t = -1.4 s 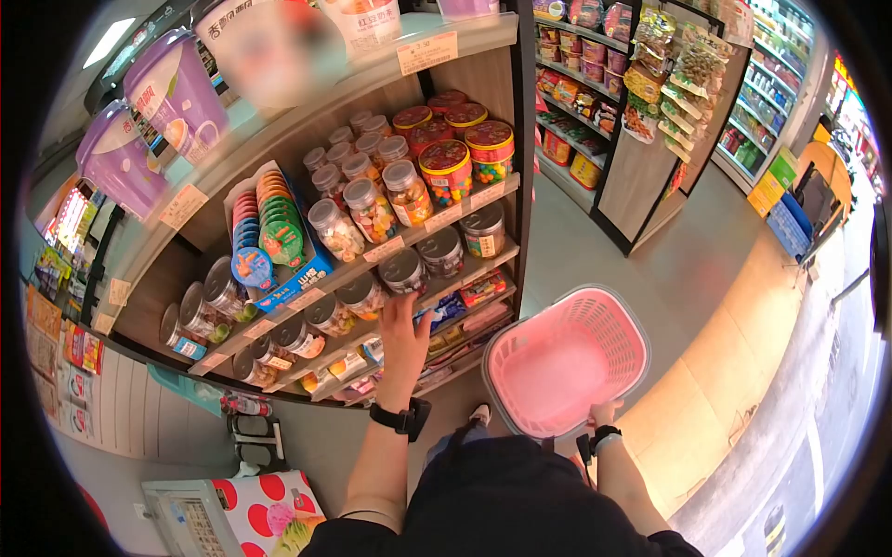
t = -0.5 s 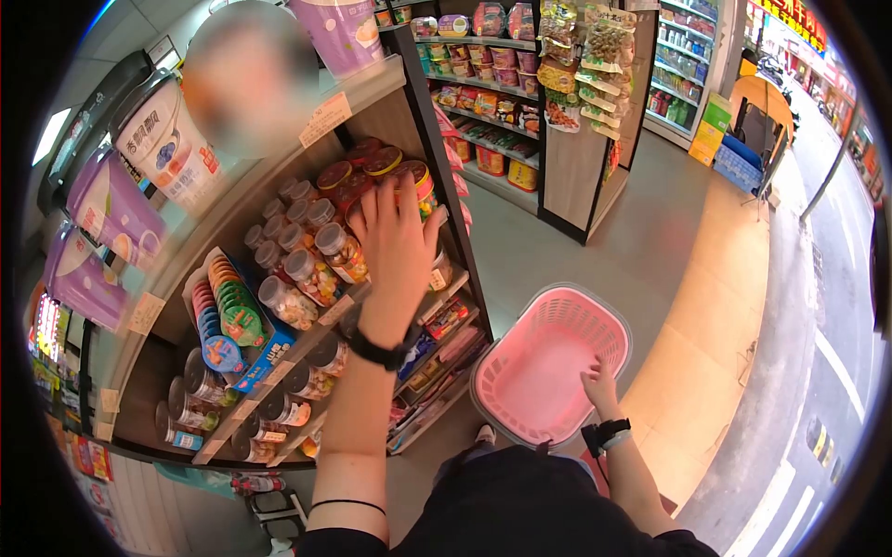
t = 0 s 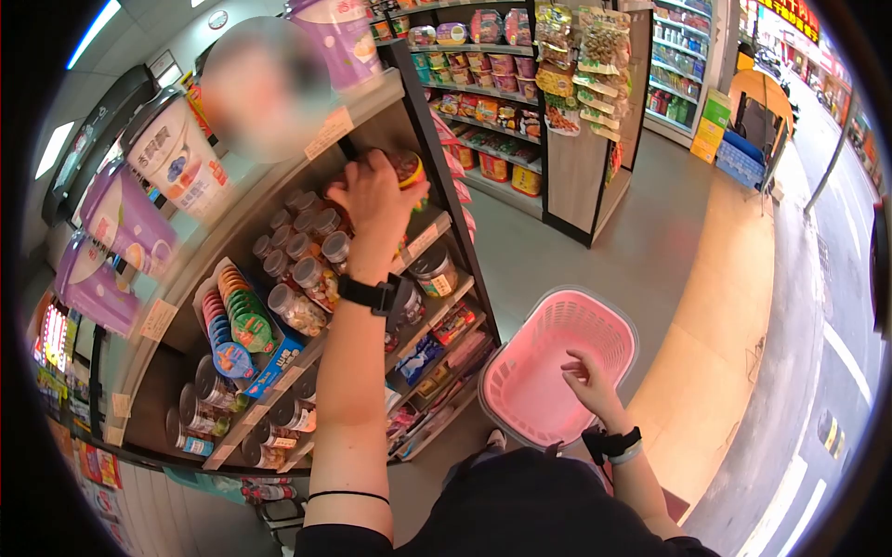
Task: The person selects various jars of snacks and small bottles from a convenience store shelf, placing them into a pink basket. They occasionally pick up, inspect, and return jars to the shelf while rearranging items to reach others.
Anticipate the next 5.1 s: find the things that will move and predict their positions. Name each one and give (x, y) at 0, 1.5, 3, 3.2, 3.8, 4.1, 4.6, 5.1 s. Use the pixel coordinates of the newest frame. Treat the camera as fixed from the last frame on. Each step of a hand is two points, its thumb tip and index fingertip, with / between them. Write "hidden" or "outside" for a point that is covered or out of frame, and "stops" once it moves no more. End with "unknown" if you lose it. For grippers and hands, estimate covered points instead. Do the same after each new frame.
yellow-rimmed candy tub: (382, 195) (625, 395) (527, 387) stops
yellow-rimmed candy tub: (410, 178) (520, 314) hidden hidden hidden hidden hidden hidden
left hand: (426, 189)/(381, 154) (533, 330)/(526, 299) (463, 436)/(454, 424) (454, 405)/(447, 390) (381, 214)/(353, 179) (379, 215)/(350, 170) (306, 262)/(269, 238) (328, 280)/(301, 256)
right hand: (563, 377)/(568, 353) (609, 398)/(634, 383) (517, 394)/(530, 378) (519, 404)/(530, 376) (553, 383)/(572, 366) (569, 384)/(583, 368) (455, 307)/(451, 270) (331, 257)/(331, 224)

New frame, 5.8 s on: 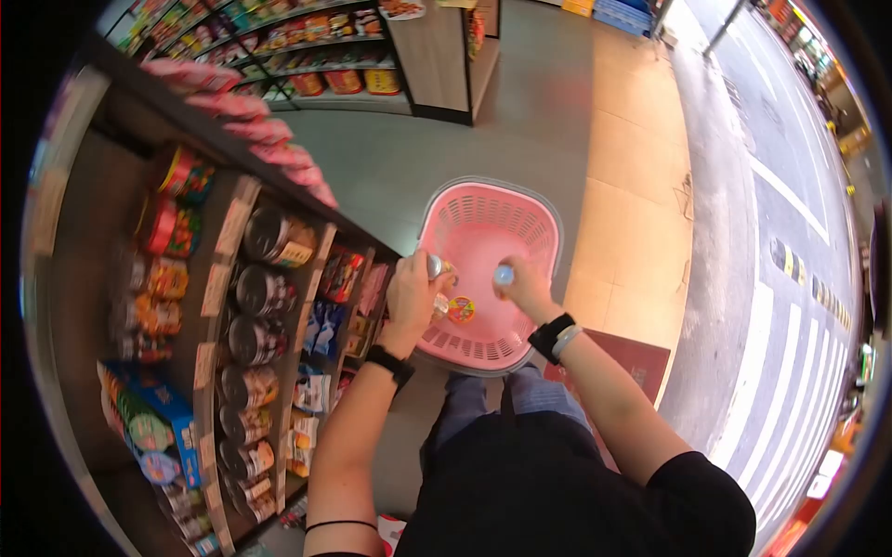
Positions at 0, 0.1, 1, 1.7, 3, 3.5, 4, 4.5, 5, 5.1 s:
pair of small clear candy jars: (439, 284) (453, 283) (471, 238) stops
small clear jar of orange candy: (503, 277) (505, 294) (510, 298) (495, 250) stops
pair of small clear candy jars: (156, 313) (156, 313) hidden hidden (164, 287) (440, 265) (469, 263) stops
left hand: (450, 277)/(428, 264) (461, 269)/(446, 260) (476, 240)/(475, 223) (411, 336)/(401, 326) (140, 275)/(105, 272) (450, 257)/(433, 233) (472, 266)/(476, 261) (470, 259)/(473, 235) (202, 311)/(159, 298) (130, 314)/(98, 311)
right hand: (501, 284)/(502, 270) (500, 300)/(504, 284) (508, 301)/(513, 287) (491, 246)/(505, 228) (441, 337)/(433, 323) (528, 317)/(528, 304) (572, 352)/(572, 345) (555, 340)/(555, 332) (459, 298)/(454, 287) (431, 317)/(424, 302)

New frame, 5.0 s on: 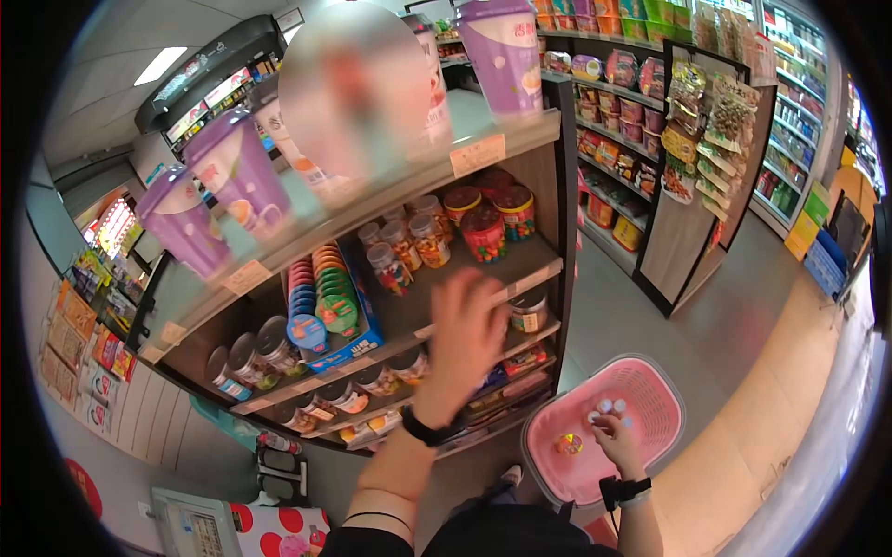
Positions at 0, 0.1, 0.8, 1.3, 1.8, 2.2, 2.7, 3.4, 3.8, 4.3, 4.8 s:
bunch of small clear candy jars: (406, 253) (406, 253) (422, 257) (577, 378) (624, 452) (622, 446) (618, 438) stops
small clear jars of orange candy: hidden hidden hidden (407, 244) (407, 244) (407, 244) (407, 244) (388, 239) (370, 231) (604, 399) (597, 436)
left hand: (506, 312)/(492, 280) (434, 256)/(410, 227) (438, 230)/(406, 209) (592, 370)/(580, 346) (637, 452)/(634, 440) (627, 449)/(631, 435) (644, 408)/(642, 379) (402, 220)/(384, 208) (374, 212)/(360, 187) (594, 402)/(603, 379) (601, 447)/(603, 438)
right hand: (593, 431)/(594, 423) (573, 428)/(575, 416) (590, 448)/(591, 440) (612, 460)/(615, 453) (624, 517)/(627, 515) (613, 543)/(613, 542) (635, 491)/(636, 485) (606, 468)/(607, 461) (636, 473)/(635, 469) (641, 504)/(641, 501) outside

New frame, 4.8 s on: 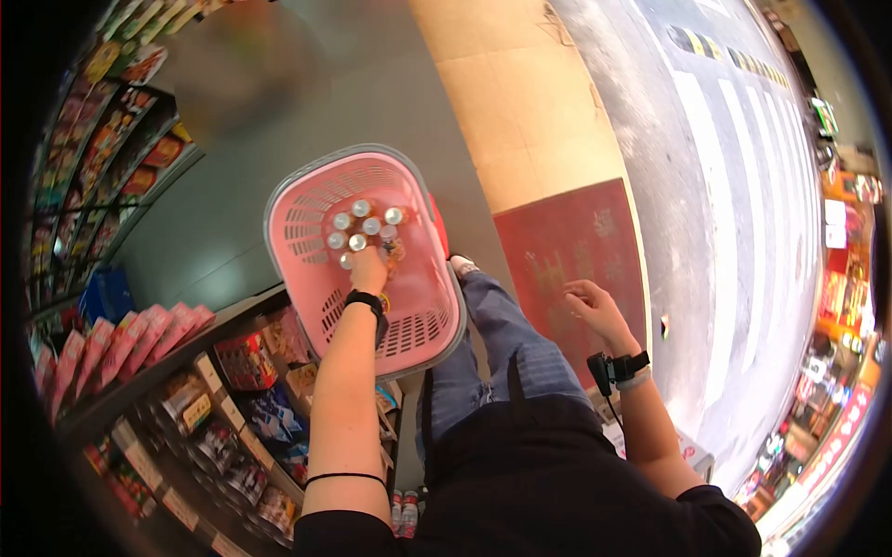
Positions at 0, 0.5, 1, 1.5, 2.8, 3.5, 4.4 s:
small clear jars of orange candy: (374, 262) (366, 261) (356, 298) (356, 298) hidden hidden hidden
small clear labeled candy jars: (139, 513) (139, 513) (139, 513) (140, 506) (392, 266) hidden (389, 299)
left hand: (390, 261)/(379, 254) (364, 262)/(362, 248) (178, 520)/(159, 514) (136, 511)/(120, 495) (400, 266)/(384, 266) (368, 268)/(358, 257) (131, 495)/(95, 465)
right hand: (570, 298)/(567, 289) (552, 304)/(549, 296) (407, 285)/(400, 271) (402, 317)/(394, 306) (538, 289)/(535, 280) (491, 291)/(485, 280) (426, 308)/(419, 297)

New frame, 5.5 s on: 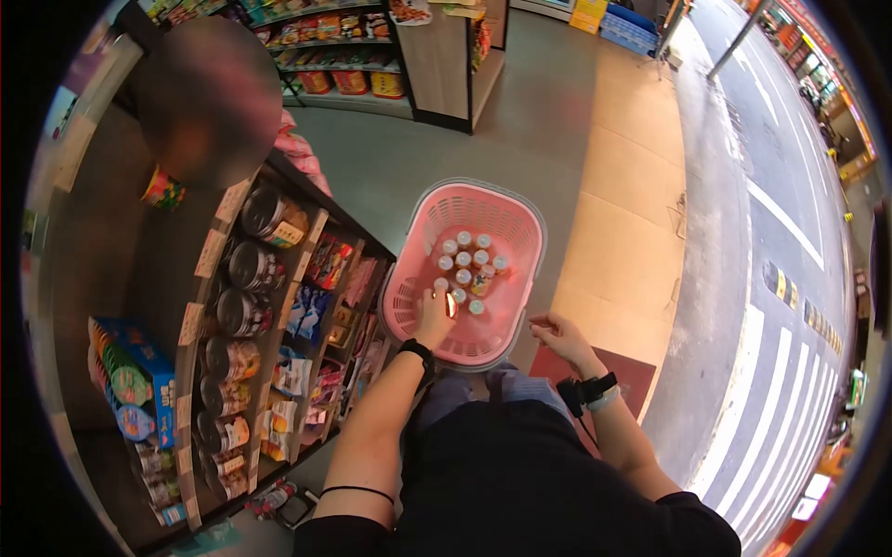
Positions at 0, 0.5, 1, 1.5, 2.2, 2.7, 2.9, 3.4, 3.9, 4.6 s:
red-lidded candy tub: (439, 308) (442, 295) (443, 302) (450, 296) (468, 317) (466, 323) (455, 332) stops
yellow-rimmed candy tub: (167, 185) (167, 185) (181, 186) (178, 193) (173, 203) hidden hidden hidden hidden hidden
yellow-rimmed candy tub: (164, 189) (164, 189) (164, 189) (167, 176) (170, 163) (159, 182) (257, 283) (482, 319) (486, 318) (489, 311)
left hand: (456, 319)/(446, 290) (461, 293)/(445, 259) (182, 166)/(149, 146) (208, 144)/(185, 121) (181, 186)/(173, 147) (166, 212)/(129, 174) (280, 329)/(216, 236) (497, 339)/(477, 310) (490, 328)/(475, 313) (195, 139)/(182, 130)
right hand: (533, 328)/(530, 321) (517, 324)/(516, 318) (440, 316)/(453, 263) (446, 310)/(453, 279) (464, 339)/(470, 322) (460, 328)/(459, 314) (471, 295)/(476, 286) (550, 318)/(548, 312) (545, 314)/(545, 309) (532, 300)/(529, 295)

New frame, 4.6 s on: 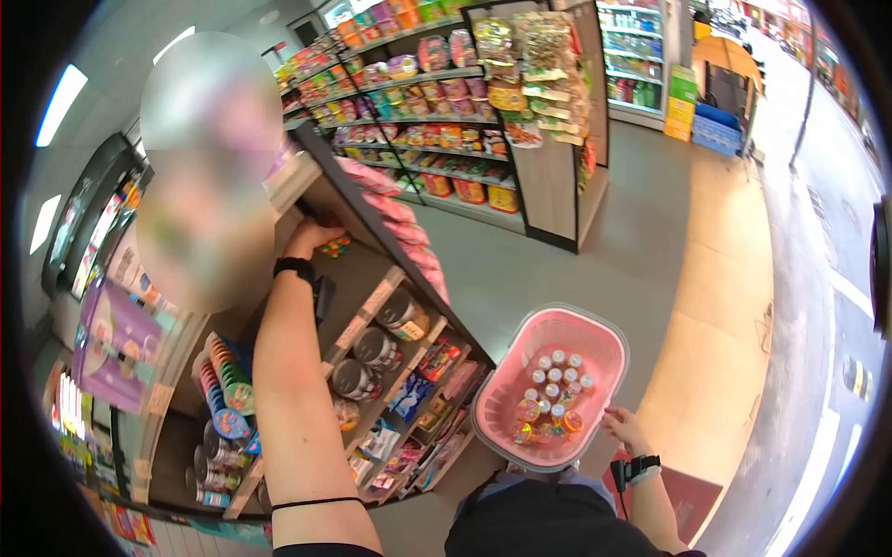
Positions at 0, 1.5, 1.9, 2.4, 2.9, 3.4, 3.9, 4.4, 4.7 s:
red-lidded candy tub: (332, 240) (528, 419) (512, 425) hidden hidden hidden hidden hidden hidden
blue display box of snack cups: (230, 393) (230, 393) (230, 393) (230, 393) (240, 397) (232, 387) (238, 390) (288, 406) (489, 392)
left hand: (341, 232)/(328, 219) (541, 413)/(537, 411) (331, 470)/(316, 464) (261, 449)/(242, 445) (255, 446)/(244, 447) (227, 421)/(222, 425) (253, 443)/(244, 443) (332, 489)/(322, 479) (392, 503)/(384, 483)
right hand: (605, 415)/(604, 411) (621, 424)/(620, 420) (534, 406)/(529, 396) (496, 443)/(493, 431) (399, 456)/(398, 442) (257, 407)/(288, 377) (239, 415)/(266, 373) (336, 451)/(349, 388) (533, 456)/(561, 402)

